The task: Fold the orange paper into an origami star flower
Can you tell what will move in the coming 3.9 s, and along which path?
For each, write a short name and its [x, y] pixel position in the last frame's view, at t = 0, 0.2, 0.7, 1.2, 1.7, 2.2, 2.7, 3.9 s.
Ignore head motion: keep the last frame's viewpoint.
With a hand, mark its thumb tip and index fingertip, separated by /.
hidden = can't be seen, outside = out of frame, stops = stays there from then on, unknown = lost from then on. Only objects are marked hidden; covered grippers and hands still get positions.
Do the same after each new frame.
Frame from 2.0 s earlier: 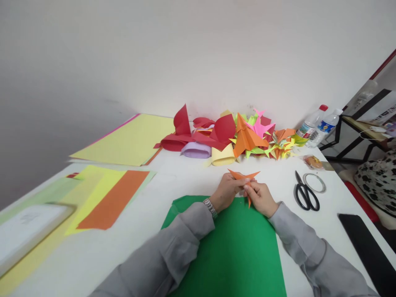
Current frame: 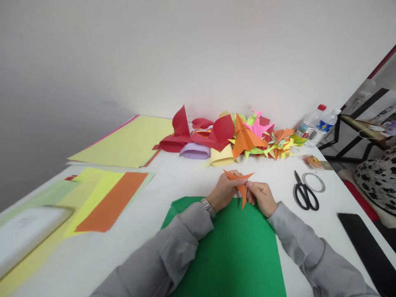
left hand: [249, 180]/[240, 182] [253, 190]/[244, 188] [252, 188]/[244, 187] [251, 181]/[246, 184] [252, 182]/[248, 185] [249, 177]/[248, 182] [251, 180]/[248, 185] [247, 176]/[244, 180]
right hand: [248, 182]/[248, 201] [249, 181]/[254, 197] [255, 175]/[255, 194] [257, 173]/[257, 190] [255, 177]/[252, 193] [251, 180]/[251, 194] [250, 180]/[250, 191] [253, 178]/[258, 192]

